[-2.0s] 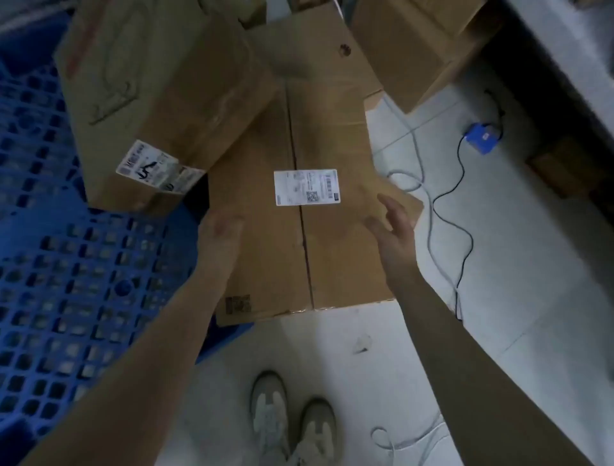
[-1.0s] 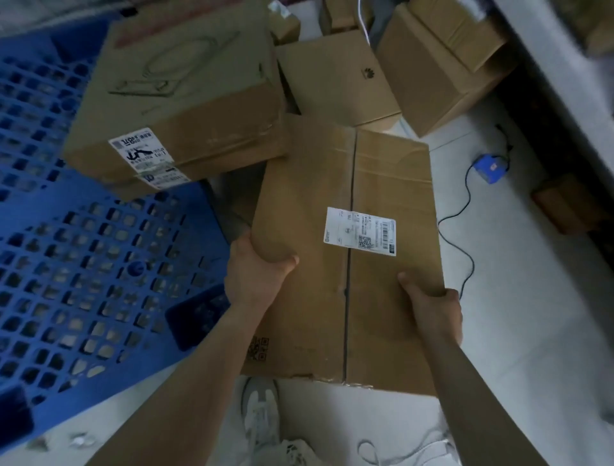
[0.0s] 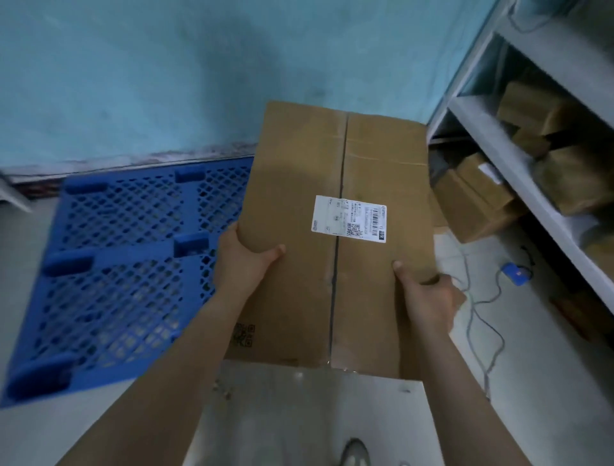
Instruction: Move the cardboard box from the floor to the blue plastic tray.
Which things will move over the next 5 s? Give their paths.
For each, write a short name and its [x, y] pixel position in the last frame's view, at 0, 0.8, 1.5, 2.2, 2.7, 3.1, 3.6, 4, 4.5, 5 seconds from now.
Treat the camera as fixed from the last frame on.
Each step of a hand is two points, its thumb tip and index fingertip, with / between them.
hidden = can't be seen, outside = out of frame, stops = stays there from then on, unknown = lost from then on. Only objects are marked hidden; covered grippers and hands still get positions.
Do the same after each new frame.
wide cardboard box with white shipping label: [336, 238] [111, 261] [129, 283] [131, 272] stops
left hand: [286, 240]/[237, 218] [49, 280]/[19, 271] [76, 296]/[52, 292] [64, 256]/[61, 253] [99, 170]/[109, 165] [172, 146]/[189, 143] [382, 185]/[390, 180] [457, 178]/[460, 176] [441, 219]/[440, 221] [398, 273]/[400, 273]
right hand: [400, 256]/[428, 273] [154, 269]/[165, 266] [154, 288]/[164, 284] [138, 251]/[147, 244] [155, 184]/[166, 182] [241, 185]/[246, 181] [484, 240]/[474, 235] [535, 221]/[526, 215] [497, 219]/[490, 219] [441, 248]/[439, 249]

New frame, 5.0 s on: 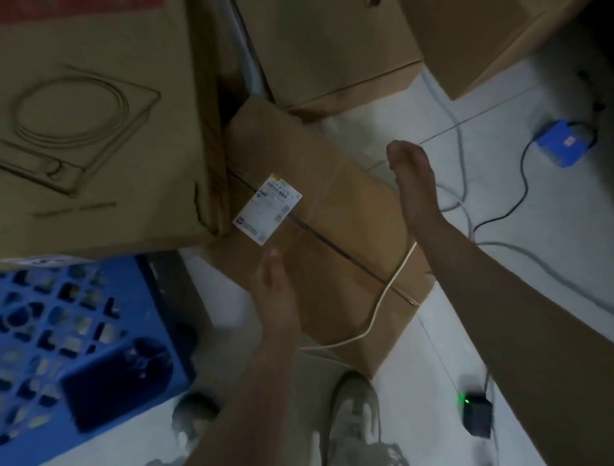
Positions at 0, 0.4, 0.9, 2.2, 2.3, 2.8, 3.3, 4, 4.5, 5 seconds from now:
long cardboard box with yellow-cornered label: [312, 235] [310, 236] [345, 263] hidden hidden hidden hidden outside outside outside
left hand: [272, 250]/[281, 248] [267, 255]/[221, 270] [300, 276]/[256, 281] unknown
right hand: [389, 146]/[386, 146] [343, 162]/[361, 153] [392, 183]/[407, 186] unknown

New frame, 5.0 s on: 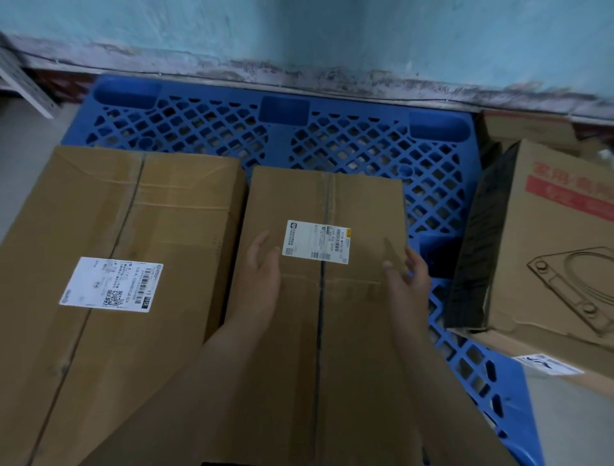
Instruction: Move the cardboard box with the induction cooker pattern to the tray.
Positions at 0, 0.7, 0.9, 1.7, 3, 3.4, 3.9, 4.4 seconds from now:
induction cooker cardboard box: [547, 259] [547, 259] [547, 259] [547, 259] [537, 274] [557, 267] outside hidden

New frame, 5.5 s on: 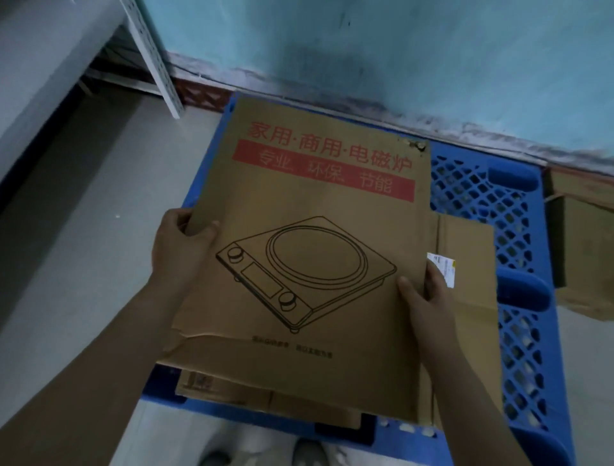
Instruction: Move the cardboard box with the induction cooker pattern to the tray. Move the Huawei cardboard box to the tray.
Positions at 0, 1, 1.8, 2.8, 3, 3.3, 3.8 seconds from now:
induction cooker cardboard box: [309, 259] [294, 300] [338, 299] stops
left hand: [218, 220]/[196, 208] [203, 270]/[187, 250] unknown
right hand: [402, 279]/[418, 255] [384, 326]/[401, 307] unknown

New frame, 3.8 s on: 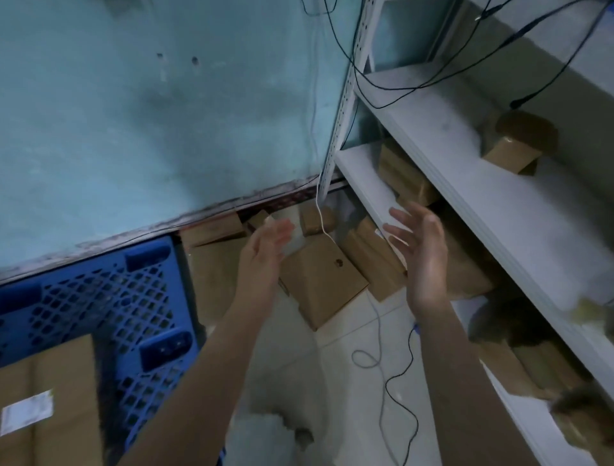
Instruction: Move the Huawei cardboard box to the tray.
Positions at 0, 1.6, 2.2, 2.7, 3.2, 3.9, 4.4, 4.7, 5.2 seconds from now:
flat Huawei cardboard box: [321, 281] [321, 281] [312, 275] [301, 242] [284, 213] [140, 297] outside outside outside

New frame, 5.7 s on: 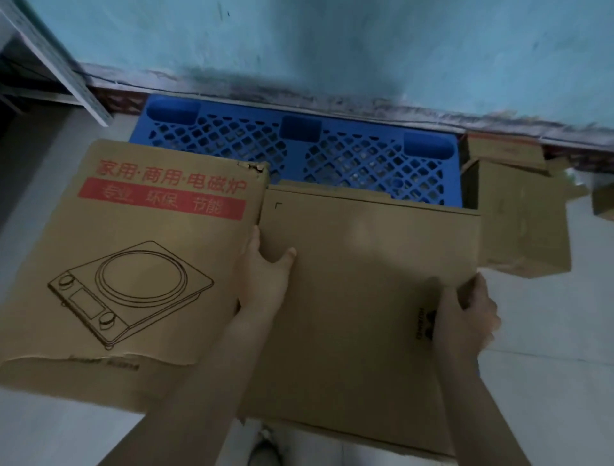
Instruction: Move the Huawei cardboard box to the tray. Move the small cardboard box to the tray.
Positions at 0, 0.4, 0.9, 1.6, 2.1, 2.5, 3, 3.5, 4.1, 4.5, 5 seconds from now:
flat Huawei cardboard box: [357, 312] [342, 311] [331, 321] [330, 315] [330, 315] [330, 315] [330, 315] [330, 315] [330, 315] hidden hidden
left hand: [294, 245]/[252, 221] [294, 260]/[254, 240] [301, 274]/[276, 253] [299, 264]/[299, 248] [490, 195]/[493, 149] unknown
right hand: [450, 286]/[480, 273] [405, 297]/[439, 285] [389, 302]/[418, 287] [396, 281]/[404, 264] outside unknown

